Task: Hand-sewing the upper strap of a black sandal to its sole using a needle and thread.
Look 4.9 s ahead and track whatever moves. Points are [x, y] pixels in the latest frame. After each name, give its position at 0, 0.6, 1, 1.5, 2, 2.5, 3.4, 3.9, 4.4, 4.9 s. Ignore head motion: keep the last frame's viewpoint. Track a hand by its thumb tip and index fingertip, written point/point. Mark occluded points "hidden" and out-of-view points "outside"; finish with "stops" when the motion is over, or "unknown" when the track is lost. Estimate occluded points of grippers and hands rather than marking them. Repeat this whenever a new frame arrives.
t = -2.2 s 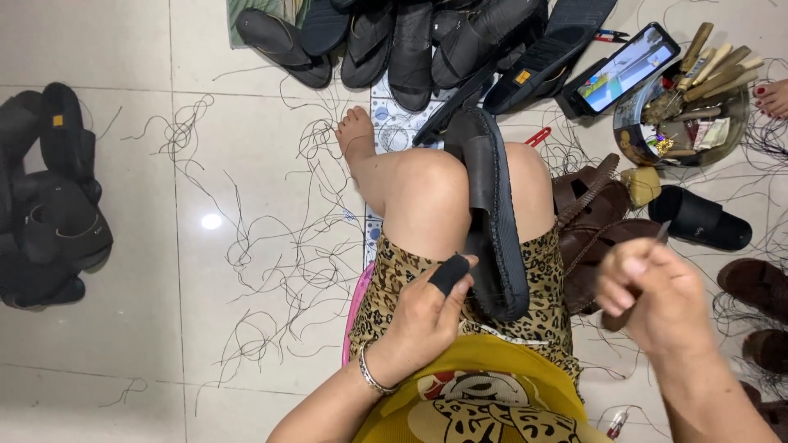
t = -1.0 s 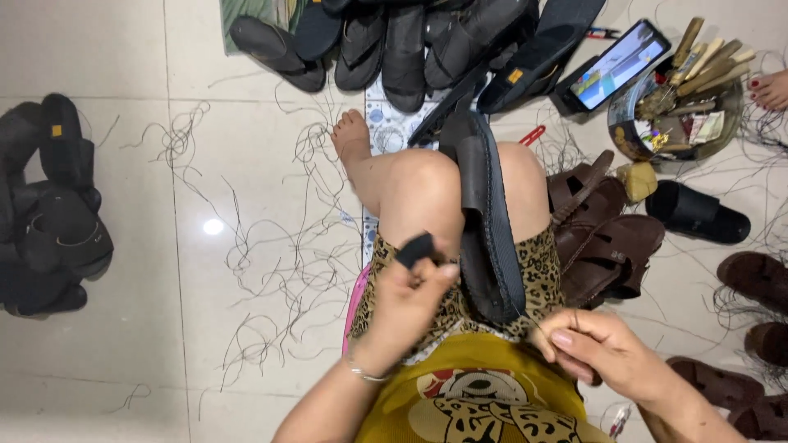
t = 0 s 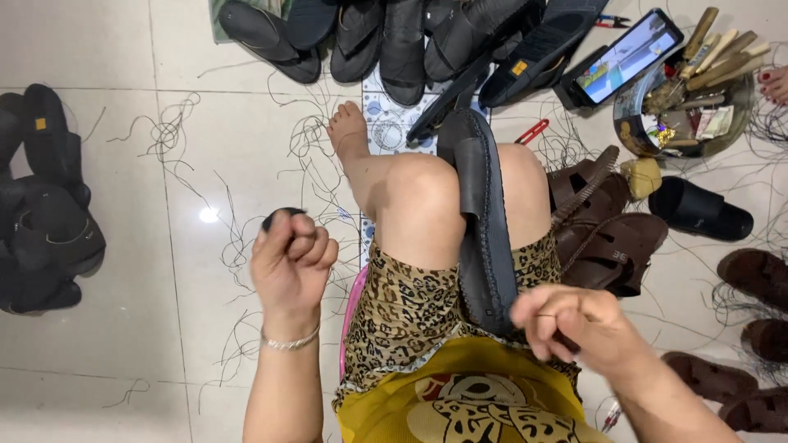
black slide sandal: [483, 221] [483, 221] [485, 213] [484, 212] [489, 214] [486, 216] [479, 206] [478, 205] [459, 206] [451, 207]
wooden-handled sewing awl: [564, 335] [552, 308] [545, 293] [524, 295] [525, 296] [566, 300] [602, 296] [622, 294] [504, 316] [487, 317]
left hand: [279, 217]/[302, 232] [253, 235]/[276, 247] [505, 323]/[469, 245] [476, 301]/[480, 286] [483, 307]/[484, 309] [487, 303]/[494, 270] [519, 312]/[504, 264] [292, 260]/[275, 231] [470, 324]/[436, 337] [457, 330]/[426, 340]
right hand: [561, 314]/[540, 336] [594, 300]/[562, 256] [570, 311]/[528, 289] [524, 301]/[524, 281] [530, 305]/[527, 284] [594, 323]/[546, 275] [681, 333]/[688, 366] [635, 278]/[631, 237] [510, 327]/[485, 303] [502, 330]/[466, 307]

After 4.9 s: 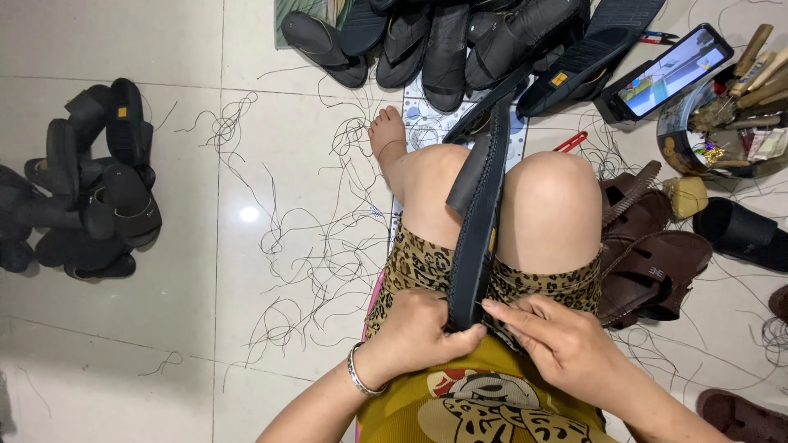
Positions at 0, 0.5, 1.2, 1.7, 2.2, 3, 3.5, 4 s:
black slide sandal: [479, 212] [493, 217] [499, 225] [490, 219] [492, 221] [489, 212] [495, 212] [494, 200]
wooden-handled sewing awl: [507, 317] [514, 320] [528, 315] [529, 315] [526, 320] [548, 327] [561, 331] hidden
left hand: [476, 326]/[444, 334] [487, 330]/[454, 338] [469, 329]/[444, 322] [442, 332]/[452, 311] [466, 330]/[485, 295] [504, 325]/[475, 245] [501, 316]/[477, 241] [503, 320]/[465, 229]
right hand: [522, 333]/[487, 305] [509, 325]/[497, 312] [517, 328]/[518, 283] [516, 329]/[510, 287] [522, 333]/[502, 294] [577, 358]/[564, 303] [561, 309]/[549, 321] outside

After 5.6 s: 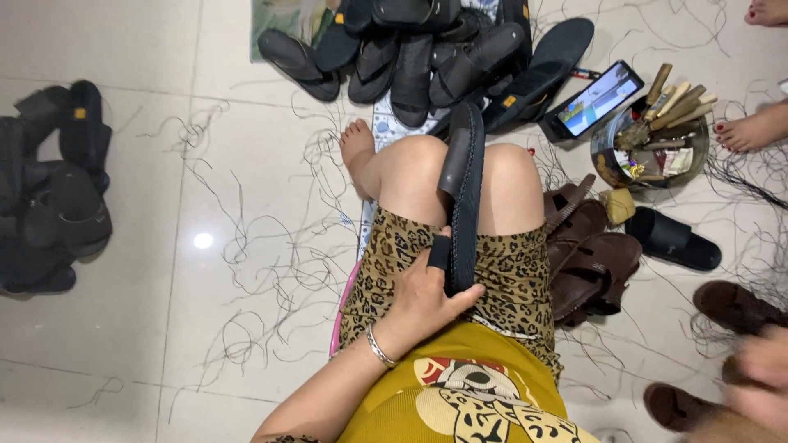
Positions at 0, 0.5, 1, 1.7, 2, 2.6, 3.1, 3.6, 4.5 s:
black slide sandal: [462, 194] [493, 232] [537, 269] [550, 284] [525, 196] [483, 224] stops
wooden-handled sewing awl: hidden hidden [594, 184] [563, 193] [601, 216] [563, 230] [537, 240] [533, 241] hidden
black sewing thread: hidden hidden hidden [466, 213] [368, 236] hidden hidden hidden hidden
left hand: [477, 289]/[444, 229] [502, 360]/[506, 311] [462, 268]/[471, 239] [439, 224]/[437, 228] [332, 236]/[333, 234] [399, 228]/[384, 193] [498, 251]/[479, 203] [498, 254]/[485, 227] [479, 235]/[471, 252]
right hand: [724, 399]/[724, 379] [549, 191]/[545, 174] [555, 183]/[555, 162] [533, 206]/[523, 181] [555, 198]/[577, 162] [574, 241]/[553, 209] [554, 254]/[515, 237] [559, 265]/[517, 227] [636, 277]/[568, 237]

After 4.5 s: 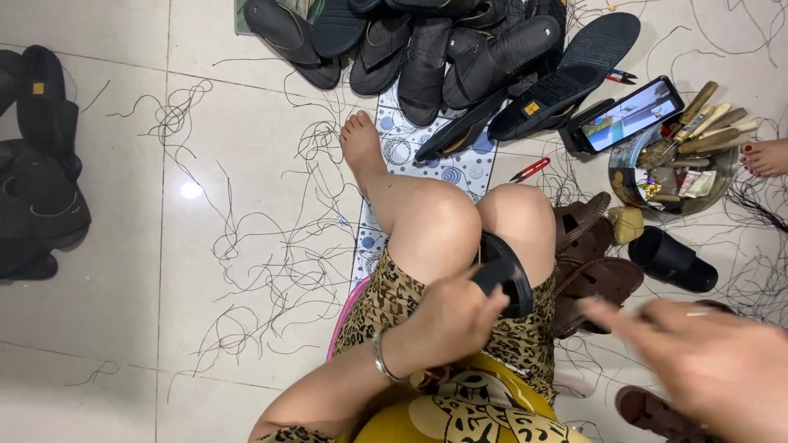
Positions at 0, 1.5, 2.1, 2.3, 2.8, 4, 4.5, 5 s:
wooden-handled sewing awl: hidden [590, 305] [588, 314] [589, 306] [594, 287] [546, 300] [633, 317] hidden
black sewing thread: hidden [536, 306] [437, 286] [425, 278] [429, 262] [421, 272] [573, 307] [478, 262]
left hand: [500, 291]/[487, 304] [483, 306]/[488, 276] [374, 252]/[387, 271] [368, 222]/[373, 244] [337, 238]/[360, 241] [510, 349]/[507, 338] [489, 300]/[492, 288] [474, 274]/[477, 240]
right hand: [656, 347]/[592, 294] [561, 310]/[551, 314] [552, 315]/[543, 320] [556, 274]/[539, 320] [594, 306]/[563, 265] [554, 310]/[547, 283] [662, 336]/[619, 297] [665, 360]/[670, 379]

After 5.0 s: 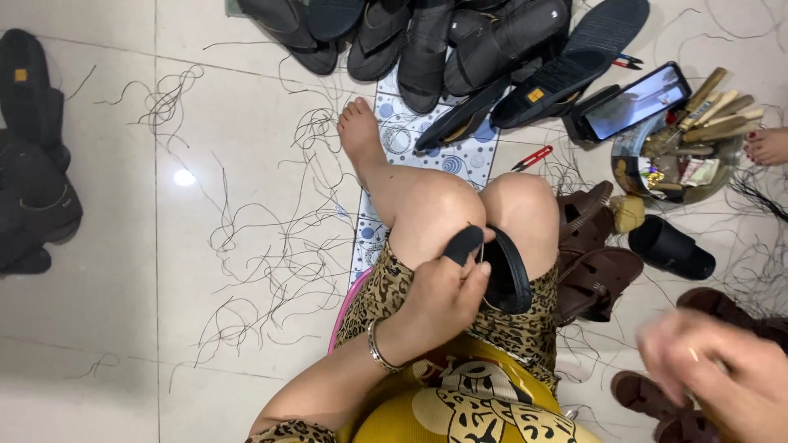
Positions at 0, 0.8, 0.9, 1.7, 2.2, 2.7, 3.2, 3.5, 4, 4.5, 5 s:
black slide sandal: [505, 271] [508, 270] [508, 270] [508, 270] [509, 273] [516, 251] [515, 262] [518, 250] [516, 244] [519, 250] [512, 251]
wooden-handled sewing awl: hidden hidden hidden [571, 288] hidden hidden hidden [571, 327] [583, 335] [555, 313] [612, 333]
black sewing thread: [485, 256] [488, 260] [478, 260] [422, 262] hidden hidden hidden hidden hidden [515, 302] [564, 323]
left hand: [482, 269]/[485, 234] [494, 310]/[508, 291] [452, 315]/[431, 328] [329, 191]/[358, 207] [279, 228]/[297, 253] [266, 234]/[281, 256] [499, 343]/[486, 259] [527, 331]/[545, 255] [536, 328]/[546, 253] [518, 339]/[520, 326] [517, 306]/[524, 289]
right hand: [676, 361]/[679, 380] [556, 303]/[554, 291] [724, 219]/[734, 217] [574, 242]/[562, 284] [497, 237]/[504, 205] [555, 263]/[559, 241] [579, 341]/[564, 306] [579, 350]/[547, 317] [594, 358]/[558, 307] [561, 324]/[566, 300] [638, 366]/[599, 314]

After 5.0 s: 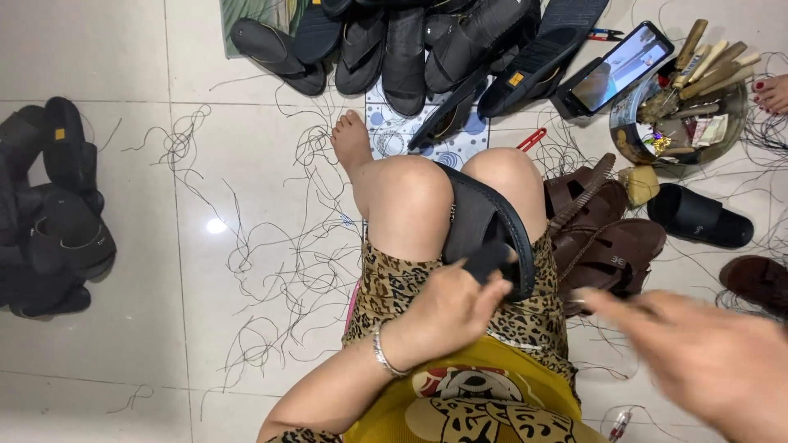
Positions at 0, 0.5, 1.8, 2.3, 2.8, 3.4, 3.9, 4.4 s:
wooden-handled sewing awl: [608, 304] hidden [579, 301] hidden hidden [570, 290] [617, 287] [571, 293]
black sewing thread: [554, 298] hidden [530, 286] [505, 314] [514, 298] [524, 280] [414, 265] [443, 271]
left hand: [501, 285]/[507, 267] [480, 265]/[491, 250] [464, 271]/[470, 254] [505, 351]/[513, 338] [422, 279]/[418, 268] [493, 275]/[463, 297] [328, 236]/[334, 242] [516, 309]/[503, 236]
right hand: [643, 335]/[589, 285] [667, 354]/[680, 395] [553, 289]/[548, 298] [508, 317]/[499, 298] outside [567, 258]/[564, 284] [596, 301]/[591, 237] [581, 316]/[536, 284]

